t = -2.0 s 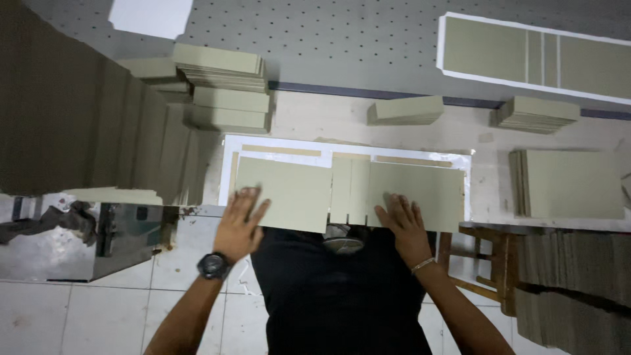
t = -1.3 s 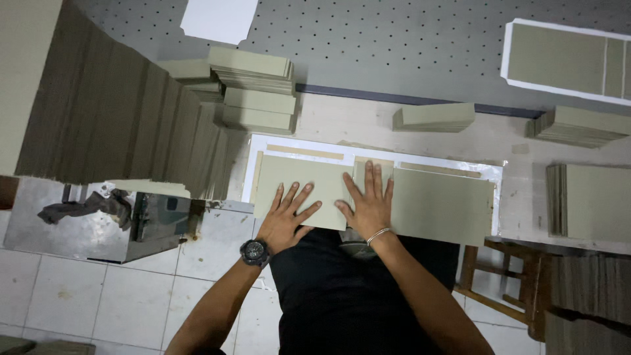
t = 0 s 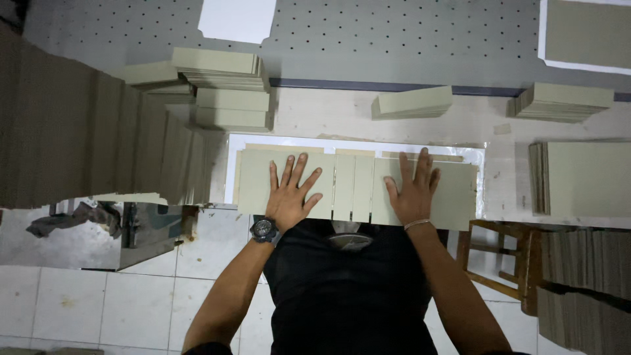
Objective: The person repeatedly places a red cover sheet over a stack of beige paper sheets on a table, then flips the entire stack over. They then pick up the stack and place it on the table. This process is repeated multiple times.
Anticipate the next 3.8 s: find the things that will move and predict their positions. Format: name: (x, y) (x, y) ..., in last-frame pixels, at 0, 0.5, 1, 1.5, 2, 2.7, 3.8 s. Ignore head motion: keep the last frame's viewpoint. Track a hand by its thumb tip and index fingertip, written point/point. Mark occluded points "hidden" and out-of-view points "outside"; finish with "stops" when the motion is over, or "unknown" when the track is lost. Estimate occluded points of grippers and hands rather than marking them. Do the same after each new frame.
large beige cardboard panel: (422, 194) (420, 194) (421, 191) (414, 190) (384, 171) stops
red cover sheet with white back: (238, 19) (238, 19) (238, 19) (238, 19) (238, 19) outside outside
right hand: (387, 178)/(401, 155) (384, 223)/(388, 190) (384, 220)/(390, 184) (381, 219)/(379, 200) (372, 84)/(367, 47) (298, 59)/(311, 25) (417, 0)/outside

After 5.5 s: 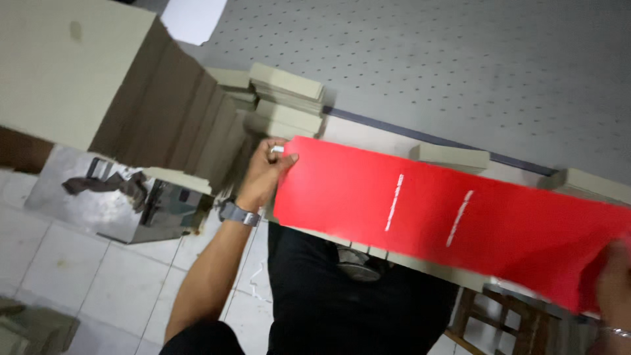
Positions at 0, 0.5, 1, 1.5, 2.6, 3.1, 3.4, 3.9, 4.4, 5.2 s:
red cover sheet with white back: (432, 210) (375, 228) (374, 224) (380, 221) (385, 222) (390, 223) (388, 225) (381, 224) stops
left hand: (295, 156)/(286, 145) (284, 173)/(273, 169) (283, 173)/(273, 169) (280, 174)/(275, 179) (284, 169)/(271, 170) (330, 191)/(327, 168) (332, 197)/(327, 169) (331, 197)/(324, 169) (331, 196)/(326, 169) (309, 242)/(315, 202)
right hand: (617, 238)/(605, 251) (513, 263)/(520, 254) (510, 260)/(518, 249) (503, 257)/(507, 242) (488, 244)/(501, 236) (335, 205)/(355, 183) (348, 208)/(370, 187) (405, 225)/(429, 209) (352, 205)/(375, 187) (433, 287)/(455, 257)

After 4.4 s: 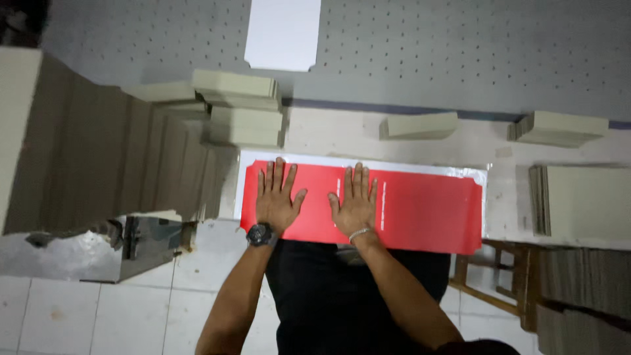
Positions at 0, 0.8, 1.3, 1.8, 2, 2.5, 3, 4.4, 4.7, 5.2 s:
large beige cardboard panel: hidden hidden hidden (524, 33) outside stops
narrow beige cardboard strip: hidden hidden hidden (596, 45) outside stops
narrow beige cardboard strip: hidden hidden hidden (623, 46) outside stops
red cover sheet with white back: (361, 204) (359, 202) (370, 197) (593, 48) outside stops
narrow beige cardboard strip: hidden hidden hidden hidden hidden (423, 121) (430, 117) (354, 204) stops
narrow beige cardboard strip: hidden hidden hidden hidden hidden hidden (435, 121) (372, 209) (371, 203) (372, 202)
left hand: (306, 190)/(295, 164) (296, 241)/(291, 201) (251, 199)/(261, 191) outside (415, 29)/outside (401, 107)/(399, 106) (426, 141)/(418, 123) (355, 242)/(356, 202) (352, 238)/(356, 198) (358, 243)/(358, 198)
right hand: (329, 194)/(348, 169) (425, 253)/(440, 219) (500, 222)/(496, 214) outside outside (541, 154)/(556, 138) (445, 166)/(450, 153) (367, 213)/(375, 190) (369, 200)/(375, 178) (370, 200)/(378, 176)

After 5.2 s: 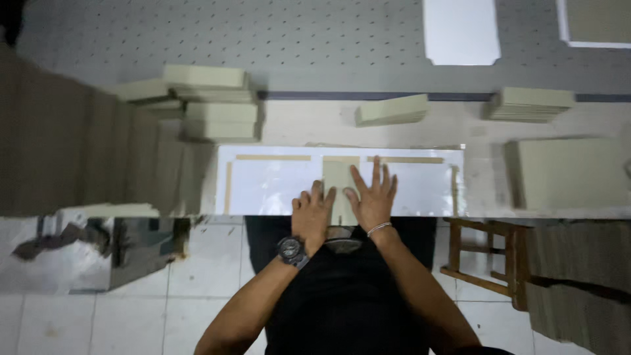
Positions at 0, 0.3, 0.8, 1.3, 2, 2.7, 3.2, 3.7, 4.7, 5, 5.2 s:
large beige cardboard panel: hidden (585, 171) (589, 169) (602, 169) (464, 175) (258, 197) (269, 197) (268, 195) (272, 194) (275, 191) (275, 190)
large beige cardboard panel: hidden hidden hidden hidden (474, 179) (406, 197) (403, 193) stops
left hand: (338, 233)/(334, 189) (387, 208)/(384, 171) (532, 214)/(545, 180) (548, 203)/(555, 179) (438, 141)/(432, 133) (236, 219)/(234, 220) (251, 220)/(251, 229) (253, 218)/(255, 228) (242, 222)/(221, 227) (298, 182)/(285, 170) (302, 178)/(290, 167)
right hand: (346, 190)/(352, 166) (458, 202)/(486, 182) (551, 219)/(587, 201) (566, 206)/(578, 185) (496, 179)/(502, 184) (419, 214)/(424, 214) (407, 200)/(418, 215) (355, 214)/(364, 203) (376, 180)/(395, 160) (390, 194)/(412, 173) (387, 191)/(407, 174)

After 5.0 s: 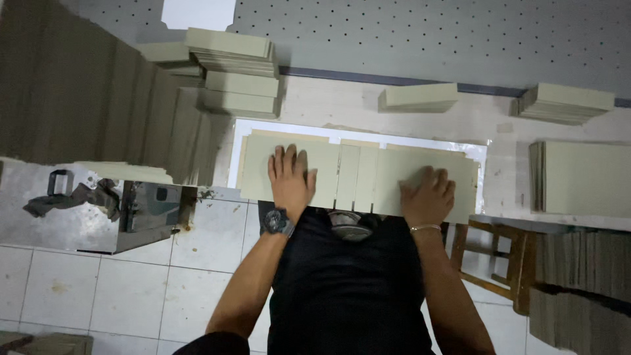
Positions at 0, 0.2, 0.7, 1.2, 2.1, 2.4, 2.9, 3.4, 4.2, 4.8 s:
large beige cardboard panel: (424, 186) (423, 186) (401, 185) stops
red cover sheet with white back: (198, 14) (198, 14) (198, 14) (198, 14) outside outside outside outside (379, 101) (428, 104)
left hand: (315, 165)/(303, 151) (319, 161)/(308, 149) (321, 152)/(316, 153) (319, 151)/(313, 151) (310, 148)/(310, 146) (312, 147)/(311, 141) (312, 148)/(312, 142) (311, 148)/(311, 145) (325, 91)/(351, 57) (298, 89)/(295, 61)
right hand: (406, 187)/(431, 168) (403, 184)/(426, 169) (377, 155)/(382, 139) (301, 60)/(300, 30) (258, 56)/(253, 28) (293, 21)/outside (317, 23)/outside (325, 14)/outside (492, 172)/(483, 152) outside

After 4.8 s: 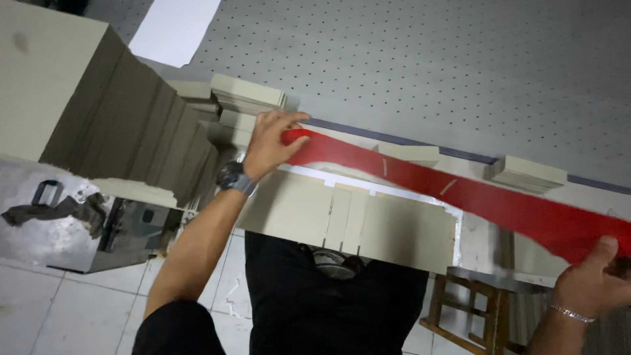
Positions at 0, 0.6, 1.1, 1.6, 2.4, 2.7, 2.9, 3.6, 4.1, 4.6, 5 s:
red cover sheet with white back: (424, 179) (359, 232) (345, 224) (347, 220) (354, 218) (354, 218) (351, 219) (352, 218) (352, 218) (347, 216) (347, 213)
left hand: (309, 141)/(309, 118) (258, 181)/(244, 178) (259, 179)/(244, 176) (260, 176)/(246, 178) (258, 177)/(240, 175) (260, 176)/(242, 176) (257, 177)/(242, 174) (301, 196)/(292, 171) stops
right hand: (607, 239)/(623, 243) (497, 254)/(501, 240) (473, 250)/(476, 238) (471, 249)/(471, 232) (449, 234)/(454, 221) (450, 231)/(454, 220) (448, 234)/(455, 223) (305, 208)/(322, 186) (417, 222)/(444, 207) (326, 205)/(346, 185) (326, 209)/(346, 187)

